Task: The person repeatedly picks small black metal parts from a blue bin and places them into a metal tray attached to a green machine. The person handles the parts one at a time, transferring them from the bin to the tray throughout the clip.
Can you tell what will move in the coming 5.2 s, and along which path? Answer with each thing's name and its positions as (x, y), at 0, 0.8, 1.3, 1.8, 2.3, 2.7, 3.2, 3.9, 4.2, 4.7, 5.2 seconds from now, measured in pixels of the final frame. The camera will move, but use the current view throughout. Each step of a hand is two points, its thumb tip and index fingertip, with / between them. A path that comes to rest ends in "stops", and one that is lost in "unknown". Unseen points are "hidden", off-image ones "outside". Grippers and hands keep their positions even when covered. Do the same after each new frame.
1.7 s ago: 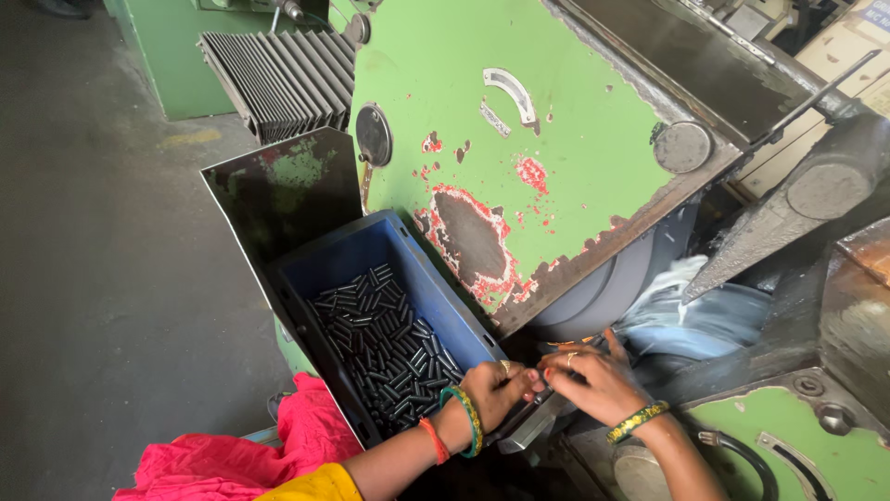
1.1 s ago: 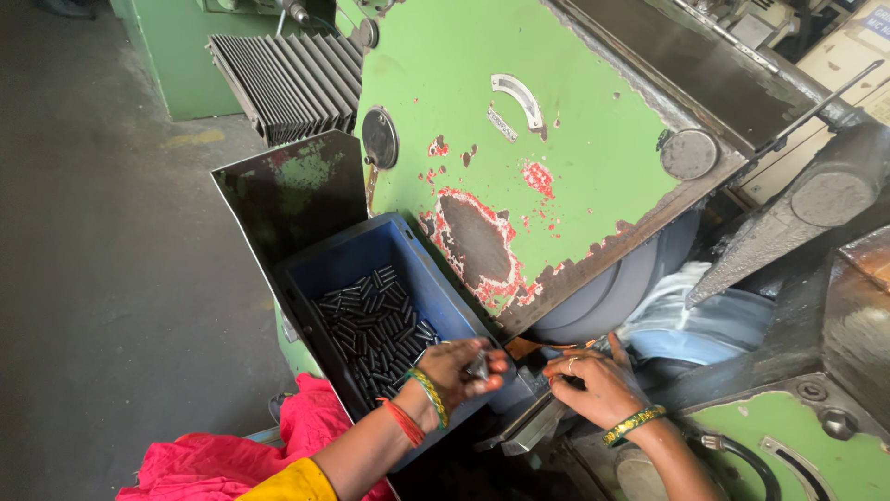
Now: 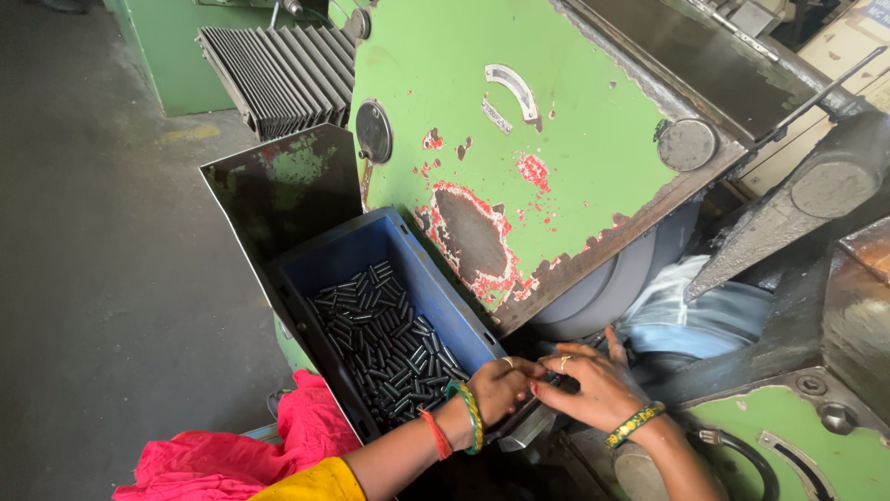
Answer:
handful of small metal pins: (500, 378) (504, 392) (507, 394) (510, 395) (523, 391) hidden hidden hidden hidden hidden hidden
left hand: (522, 382)/(540, 374) (521, 399)/(522, 388) (527, 383)/(538, 383) (502, 399)/(514, 384) (514, 390)/(526, 372) (529, 334)/(542, 334) (419, 399)/(417, 351) (425, 411)/(420, 379) (426, 410)/(421, 383) (429, 406)/(423, 390) (437, 393)/(432, 388)
right hand: (539, 393)/(541, 370) (556, 377)/(545, 371) (542, 386)/(541, 368) (553, 383)/(544, 377) (556, 375)/(544, 372) (546, 391)/(540, 371) (552, 383)/(544, 368) stops

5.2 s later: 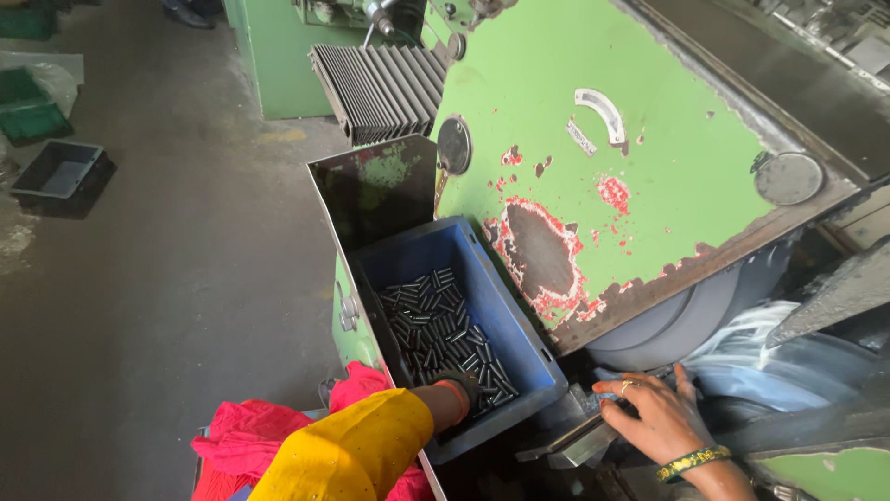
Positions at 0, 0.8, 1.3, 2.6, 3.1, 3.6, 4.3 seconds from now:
handful of small metal pins: hidden (492, 351) (580, 395) (550, 388) (554, 409) (573, 412) (558, 434)
left hand: (478, 403)/(473, 398) (500, 348)/(503, 357) (591, 413)/(580, 417) (553, 401)/(566, 395) (566, 432)/(566, 418) (577, 409)/(584, 415) (566, 451)/(573, 433)
right hand: (605, 406)/(599, 385) (607, 406)/(601, 394) (614, 397)/(603, 391) (594, 421)/(588, 404) (605, 408)/(595, 399) (603, 401)/(591, 394) (590, 427)/(584, 416)

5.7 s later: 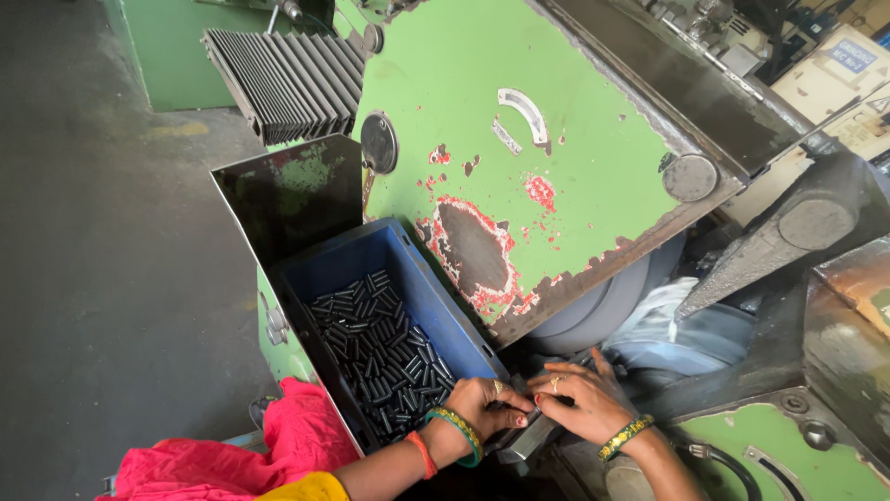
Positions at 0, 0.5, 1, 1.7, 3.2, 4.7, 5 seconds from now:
left hand: (525, 425)/(529, 407) (526, 420)/(528, 399) (521, 419)/(527, 400) (522, 409)/(529, 388) (512, 414)/(529, 388) (533, 399)/(543, 382) (532, 404)/(540, 383)
right hand: (542, 406)/(534, 400) (588, 349)/(571, 336) (672, 331)/(651, 315) (660, 331)/(638, 318) (563, 378)/(547, 374) (616, 337)/(599, 315) (591, 366)/(571, 349)

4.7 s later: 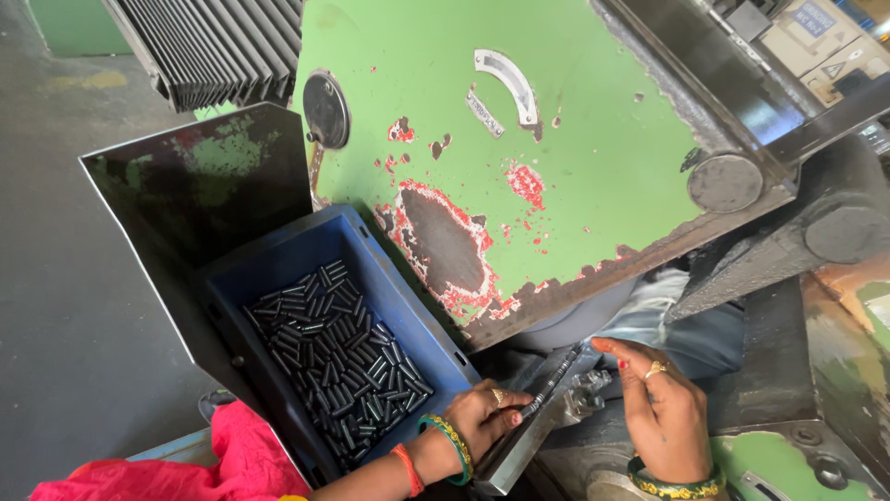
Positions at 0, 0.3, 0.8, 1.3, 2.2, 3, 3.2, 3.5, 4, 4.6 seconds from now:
handful of small metal pins: hidden hidden hidden hidden hidden hidden hidden (456, 435) (458, 440) (467, 397)
left hand: (520, 416)/(531, 396) (519, 423)/(528, 396) (514, 433)/(525, 403) (513, 423)/(525, 400) (518, 425)/(525, 398) (508, 417)/(512, 408) (482, 416)/(483, 386) (462, 434)/(472, 418) (458, 436)/(472, 424) (473, 391)/(486, 378)
right hand: (626, 364)/(608, 337) (588, 382)/(565, 359) (619, 376)/(590, 338) (591, 387)/(563, 359) (619, 377)/(596, 354) (648, 394)/(619, 368) (644, 417)/(616, 394) (534, 463)/(519, 444) (534, 409)/(528, 397) (557, 374)/(547, 368)

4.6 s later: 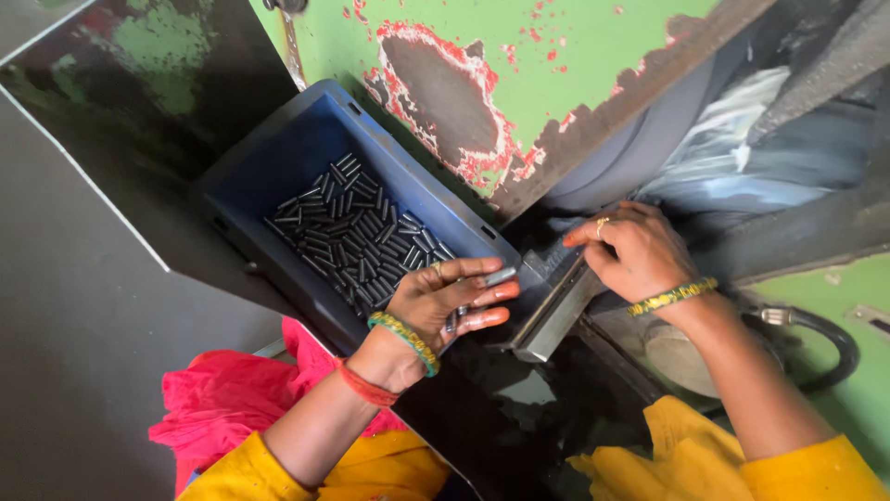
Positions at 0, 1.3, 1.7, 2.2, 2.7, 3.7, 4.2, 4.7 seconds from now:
blue plastic bin: (359, 230) (359, 230) (359, 230) (359, 230) (359, 230) (359, 230) (359, 230) (390, 232)
handful of small metal pins: (476, 288) (494, 307) (521, 297) (541, 292) hidden hidden hidden hidden
left hand: (481, 280)/(497, 265) (501, 307)/(496, 274) (528, 294)/(535, 283) (538, 299)/(536, 284) (517, 286)/(535, 252) (538, 298)/(542, 264) (520, 231)/(523, 188) (337, 160)/(327, 120)
right hand: (589, 248)/(576, 243) (570, 277)/(556, 263) (578, 258)/(565, 253) (613, 245)/(583, 225) (565, 290)/(554, 273) (584, 266)/(570, 250) (587, 256)/(573, 241) (586, 251)/(565, 237)

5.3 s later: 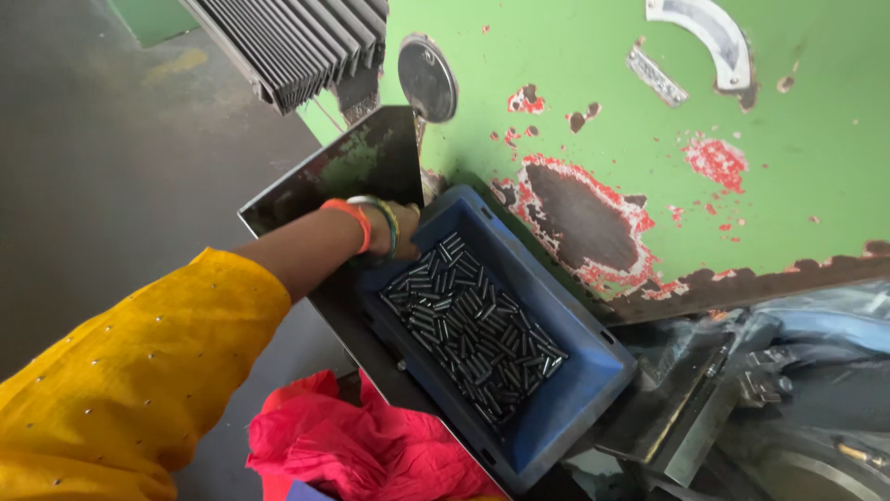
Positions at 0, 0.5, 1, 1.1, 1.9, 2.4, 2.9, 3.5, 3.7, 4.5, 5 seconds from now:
blue plastic bin: (489, 334) (486, 323) (511, 288) (580, 296) (498, 285) (488, 286) (493, 288) stops
pinkish-red cloth: (362, 452) (362, 452) (362, 452) (362, 452) (362, 452) (362, 452) (362, 452) (423, 405) (430, 407) (398, 488) (398, 488)
left hand: (414, 256)/(406, 218) (405, 261)/(409, 224) (423, 164)/(431, 126) (513, 184)/(531, 125) (469, 182)/(467, 129) (434, 224)/(425, 188) (445, 231)/(410, 179) (343, 408)/(352, 397) (344, 404)/(349, 404) (365, 498)/(356, 454) (552, 373)/(556, 355)
right hand: (714, 436)/(696, 407) (682, 393)/(672, 375) (652, 363)/(647, 353) (651, 353)/(647, 344) (559, 449)/(560, 450) (554, 423)/(551, 415) (622, 434)/(593, 394) (680, 447)/(653, 407) (698, 458)/(671, 417) unknown

